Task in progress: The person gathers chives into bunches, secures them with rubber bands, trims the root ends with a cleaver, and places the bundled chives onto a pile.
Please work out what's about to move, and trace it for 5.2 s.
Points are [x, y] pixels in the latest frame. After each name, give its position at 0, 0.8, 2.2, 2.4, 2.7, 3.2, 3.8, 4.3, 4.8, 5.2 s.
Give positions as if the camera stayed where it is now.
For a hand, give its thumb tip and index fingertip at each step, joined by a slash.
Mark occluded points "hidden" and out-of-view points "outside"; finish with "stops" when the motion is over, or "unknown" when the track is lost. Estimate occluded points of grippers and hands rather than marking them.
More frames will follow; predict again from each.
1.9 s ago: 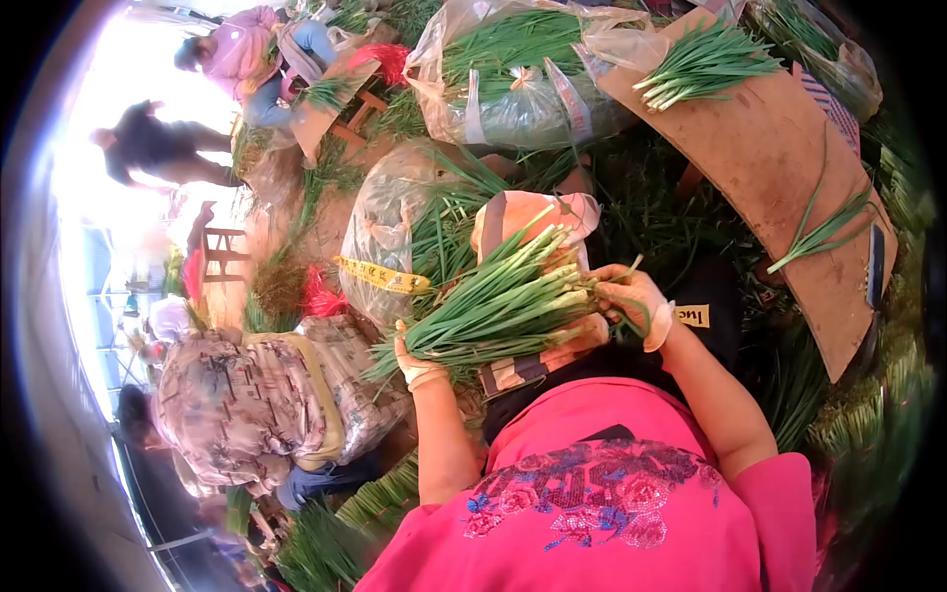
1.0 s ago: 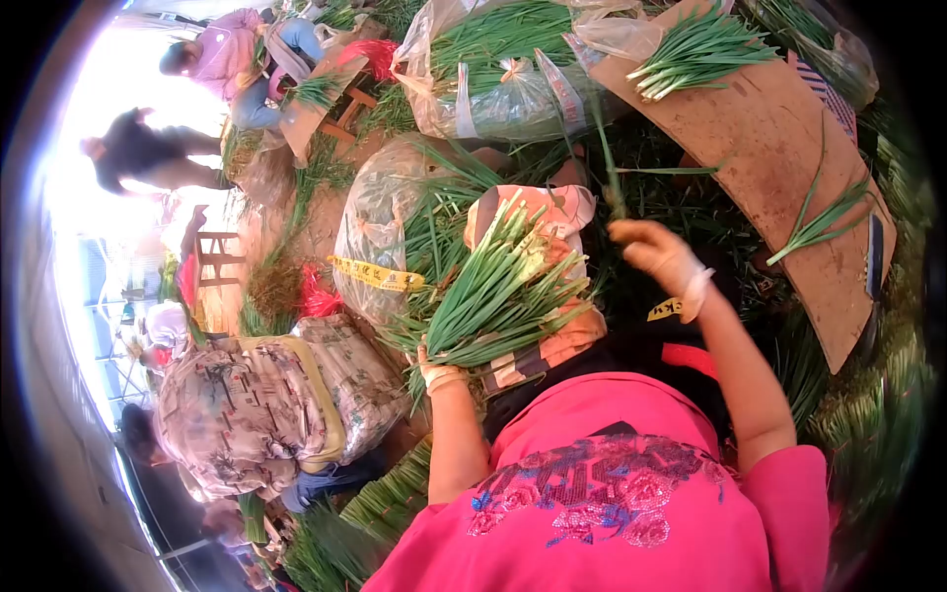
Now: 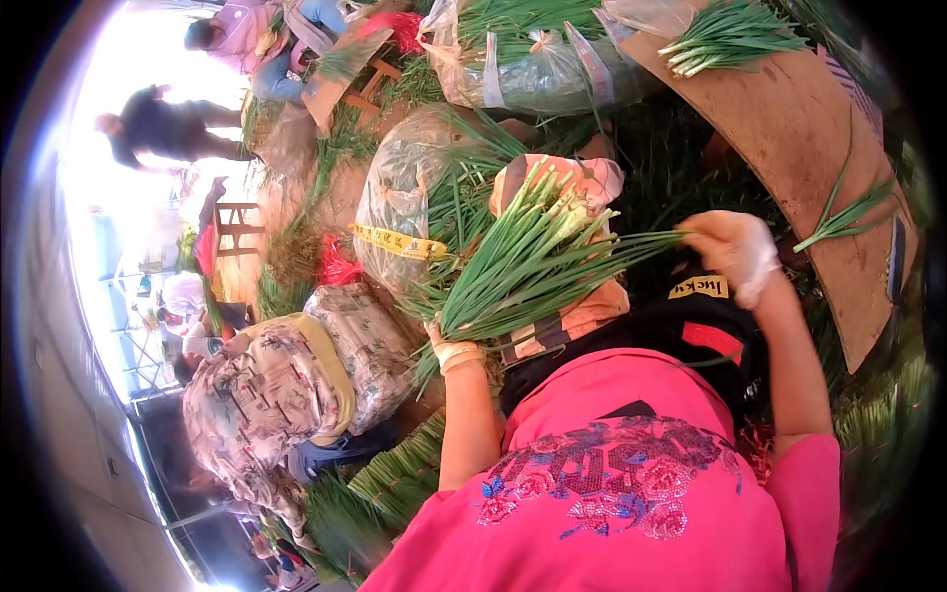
large bunch of green chives: [511, 266] [517, 263] [506, 266] [501, 274] [516, 265] [516, 268] [494, 287] [481, 292] [482, 295] [465, 297]
left hand: [428, 320]/[439, 306] [417, 315]/[428, 302] [412, 299]/[419, 287] [405, 295]/[422, 276] [412, 296]/[422, 282] [409, 291]/[421, 292] [385, 295]/[400, 295] [369, 298]/[387, 298] [367, 294]/[383, 303] [327, 303]/[352, 324]
right hand: [688, 247]/[685, 241] [765, 289]/[747, 297] [521, 336]/[507, 318] [501, 348]/[495, 331] [632, 370]/[636, 363] [598, 188]/[594, 190] [671, 196]/[672, 202] [537, 212]/[530, 213] [540, 250]/[530, 243] [693, 177]/[687, 186]

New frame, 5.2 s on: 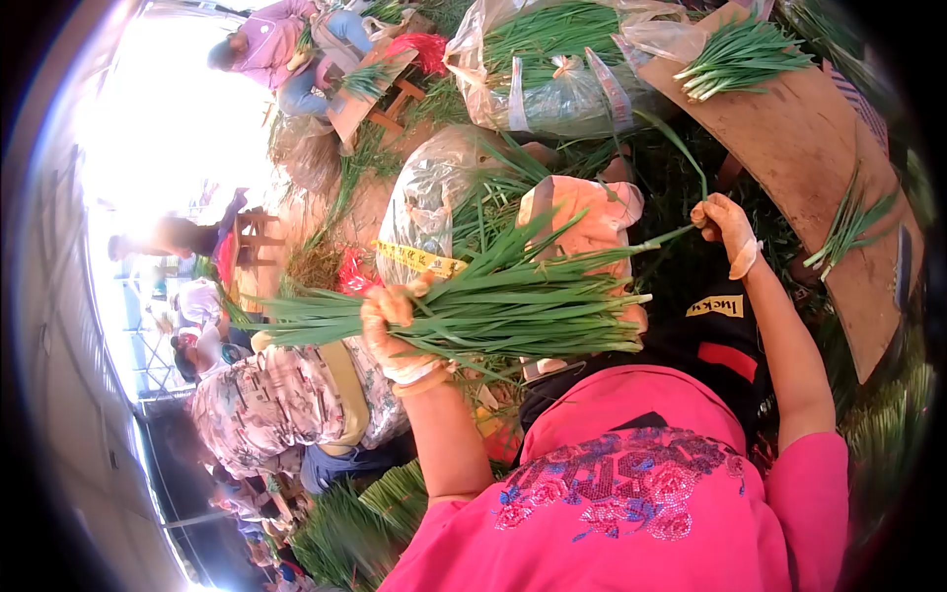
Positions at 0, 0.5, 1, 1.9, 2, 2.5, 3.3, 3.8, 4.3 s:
large bunch of green chives: [496, 303] [404, 238] [600, 58] [777, 183] [781, 191] [791, 227] [788, 210] [809, 191] [776, 209]
left hand: [363, 303]/[385, 325] [293, 177]/[323, 207] outside [719, 244]/[753, 253] [743, 246]/[770, 270] [774, 298]/[772, 296] [753, 310]/[753, 286] [754, 314]/[754, 307] [751, 317]/[754, 309]
right hand: [708, 195]/[702, 205] [718, 226]/[716, 213] [555, 126]/[560, 31] [806, 86]/[760, 52] [823, 115]/[793, 94] [775, 310]/[763, 297] [798, 289]/[798, 276] [759, 181]/[751, 146] [776, 136]/[779, 130]

